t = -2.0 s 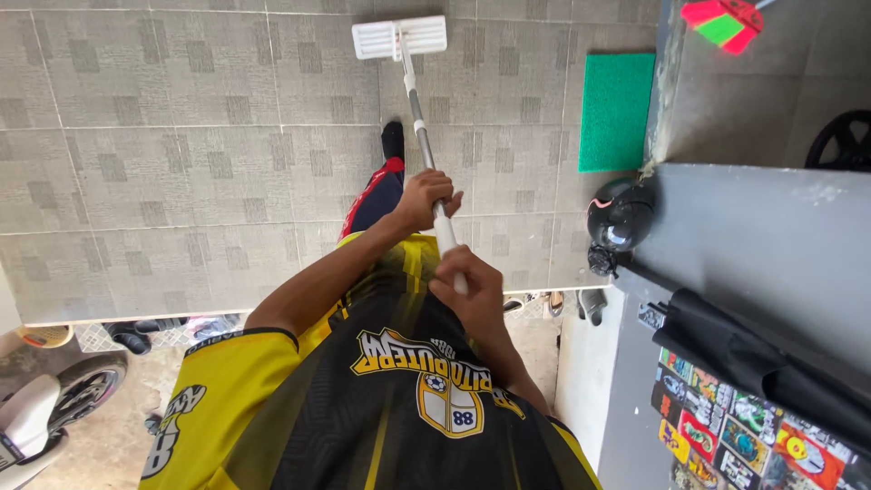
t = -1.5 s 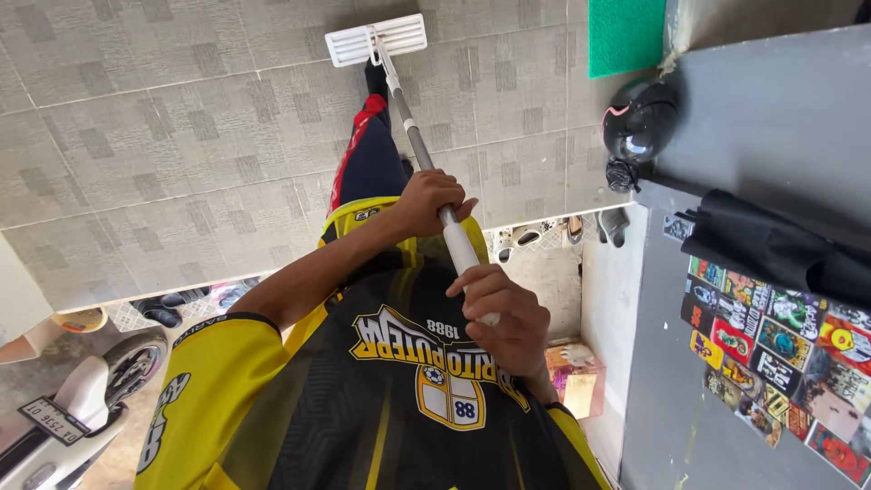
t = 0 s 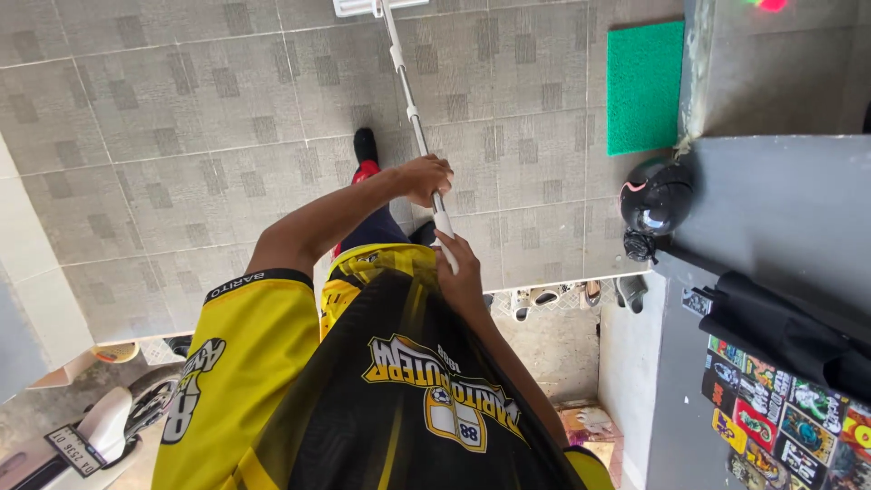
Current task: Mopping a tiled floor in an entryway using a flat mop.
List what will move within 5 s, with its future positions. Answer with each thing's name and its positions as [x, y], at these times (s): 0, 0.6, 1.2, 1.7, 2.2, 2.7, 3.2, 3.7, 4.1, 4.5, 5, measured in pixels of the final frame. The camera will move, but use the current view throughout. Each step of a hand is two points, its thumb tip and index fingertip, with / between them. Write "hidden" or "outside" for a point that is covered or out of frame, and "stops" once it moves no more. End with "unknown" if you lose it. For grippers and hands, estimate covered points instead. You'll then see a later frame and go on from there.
white flat mop with a metal handle: [411, 110] outside outside outside [355, 50] [360, 180] [381, 239] [429, 257] [423, 262] [402, 210] [370, 142]
left hand: [431, 202]/[438, 197] [392, 106]/[384, 50] [393, 100]/[386, 67] [394, 123]/[389, 103] [391, 135]/[372, 100] [417, 229]/[396, 234] [439, 272]/[418, 278] [477, 328]/[462, 321] [450, 333]/[454, 330] [426, 281]/[436, 275] [396, 198]/[400, 176]
right hand: [438, 251]/[436, 228] [386, 91]/[384, 77] [354, 48]/[351, 30] [387, 77]/[386, 85] [354, 166]/[362, 184] [392, 331]/[401, 336] [418, 399]/[423, 394] [488, 409]/[495, 381] [471, 411]/[478, 384] [439, 343]/[447, 321] [391, 266]/[394, 246]

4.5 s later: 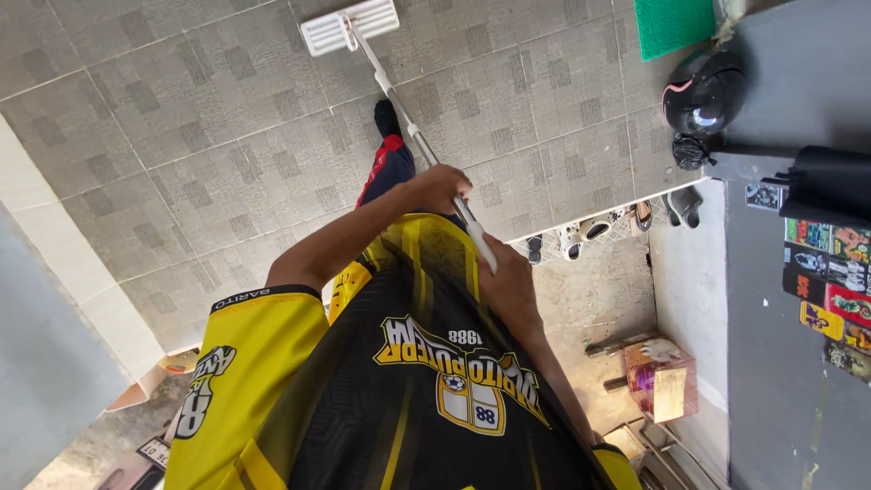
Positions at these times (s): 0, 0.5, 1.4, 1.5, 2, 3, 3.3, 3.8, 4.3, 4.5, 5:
white flat mop with a metal handle: [414, 129] [365, 62] outside outside outside outside [258, 46] [268, 132] [267, 191] [268, 199] [340, 203]
left hand: [456, 209]/[465, 202] [407, 129]/[406, 103] [343, 58]/[338, 24] [325, 40]/[320, 7] outside [280, 85]/[263, 59] [312, 127]/[299, 105] [334, 184]/[312, 186] [337, 223]/[317, 238] [339, 228]/[318, 243] [412, 238]/[393, 245]
right hand: [480, 254]/[484, 232] [413, 185]/[412, 164] [329, 92]/[329, 70] [304, 70]/[306, 50] [259, 3]/outside [247, 152]/[241, 121] [281, 194]/[272, 164] [305, 268]/[286, 266] [287, 333]/[273, 328] [288, 330]/[272, 330] [371, 358]/[386, 316]

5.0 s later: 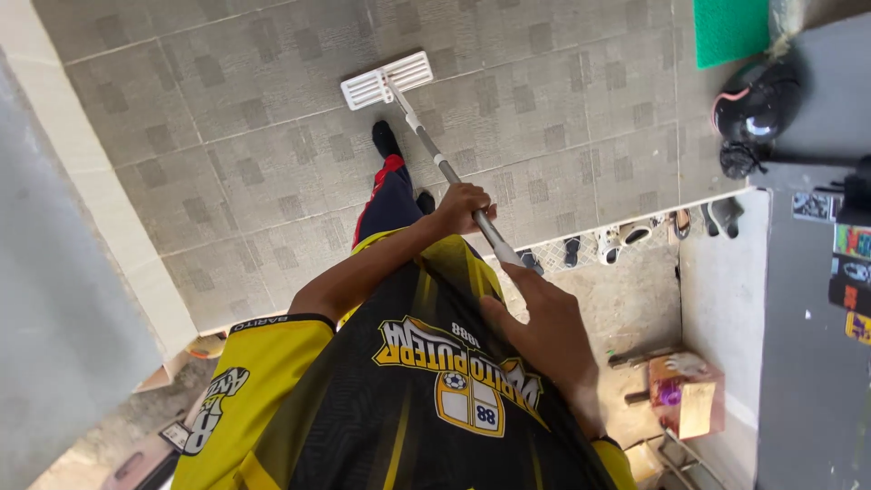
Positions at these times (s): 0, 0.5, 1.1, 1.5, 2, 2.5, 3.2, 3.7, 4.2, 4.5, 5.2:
white flat mop with a metal handle: [440, 159] [424, 171] [400, 154] [365, 97] [327, 36] outside outside outside outside outside outside
left hand: [491, 207]/[472, 212] [462, 231]/[450, 230] [447, 221]/[445, 217] [406, 165]/[405, 161] [369, 110]/[372, 87] [339, 58]/[344, 45] outside outside outside outside [441, 88]/[439, 67]
right hand: [484, 307]/[496, 268] [435, 338]/[442, 292] [430, 298]/[435, 278] [378, 220]/[390, 204] [321, 157]/[324, 142] [281, 70]/[281, 64] outside outside outside outside [433, 70]/[433, 77]

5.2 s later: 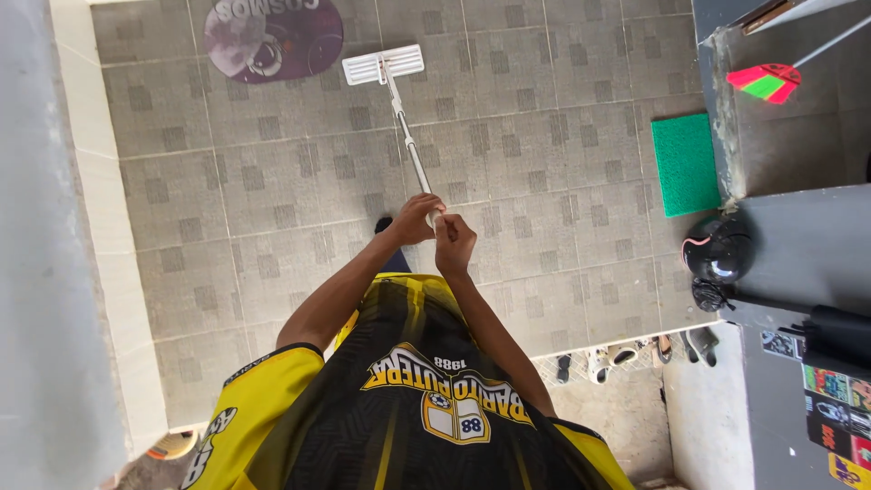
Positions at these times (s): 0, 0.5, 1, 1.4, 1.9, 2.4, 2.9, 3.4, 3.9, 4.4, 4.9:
white flat mop with a metal handle: [410, 142] [409, 242] [372, 293] [338, 311] [293, 335] [266, 348] [330, 246] [366, 189] [371, 145] [357, 146] [352, 167]
left hand: [441, 227]/[441, 210] [463, 333]/[459, 322] [437, 386]/[426, 368] [409, 383]/[400, 371] [322, 382]/[321, 388] [282, 396]/[294, 390] [360, 281]/[353, 285] [396, 249]/[385, 246] [385, 210]/[376, 207] [375, 218]/[369, 214] [381, 220]/[376, 224]
right hand: [438, 216]/[436, 221] [491, 332]/[485, 334] [438, 393]/[434, 390] [345, 457]/[338, 429] outside outside [305, 408]/[303, 398] [365, 318]/[372, 312] [348, 266]/[354, 257] [333, 274]/[339, 265] [359, 263]/[352, 266]

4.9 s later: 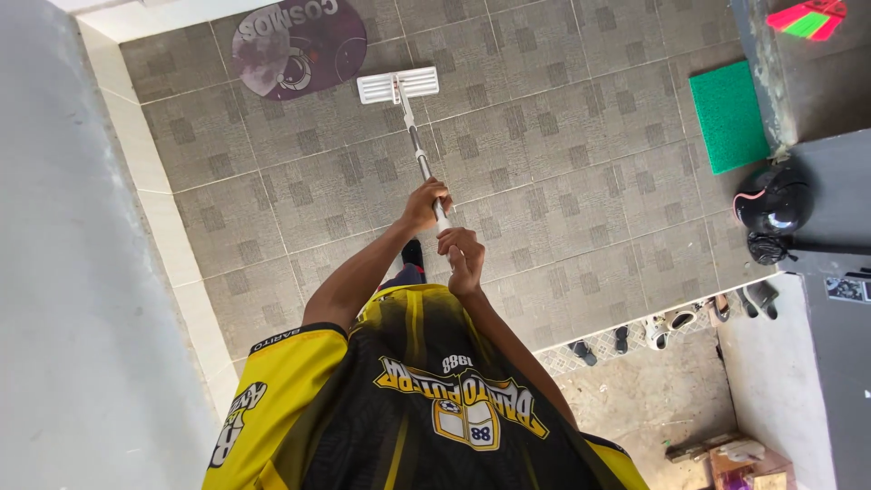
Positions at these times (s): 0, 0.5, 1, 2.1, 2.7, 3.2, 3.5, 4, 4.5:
white flat mop with a metal handle: [421, 155] [418, 233] [427, 300] [448, 343] [427, 296] [390, 238] [372, 213] [361, 219] [343, 231]
left hand: [446, 205]/[442, 209] [454, 260]/[442, 271] [464, 320]/[450, 328] [504, 398]/[495, 392] [476, 353]/[475, 342] [430, 290]/[423, 268] [411, 271]/[402, 239] [395, 269]/[385, 254] [378, 276]/[368, 265]
right hand: [450, 248]/[442, 252] [466, 333]/[458, 344] [477, 422]/[473, 427] outside/[531, 449] [488, 431]/[490, 410] [427, 347]/[431, 327] [404, 314]/[408, 294] [371, 327]/[384, 300] [354, 343]/[357, 316]

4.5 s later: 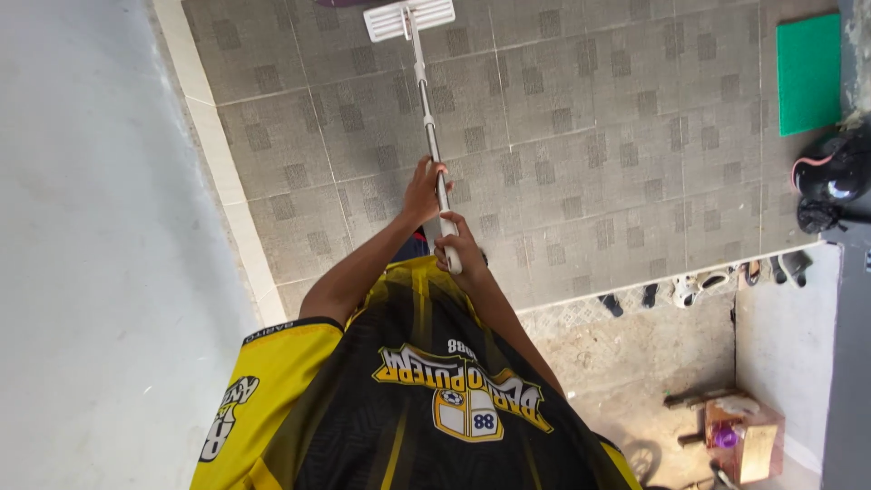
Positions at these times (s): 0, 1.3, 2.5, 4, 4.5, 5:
white flat mop with a metal handle: [429, 121] [426, 222] [468, 247] [376, 89] [376, 85] [380, 96]
left hand: [454, 180]/[444, 167] [454, 251]/[434, 256] [485, 292]/[475, 293] [404, 141]/[396, 149] [401, 135]/[391, 139] [409, 142]/[396, 141]
right hand: [440, 241]/[441, 215] [457, 343]/[438, 324] [515, 402]/[507, 377] [376, 218]/[380, 202] [357, 211]/[367, 192] [371, 220]/[380, 202]

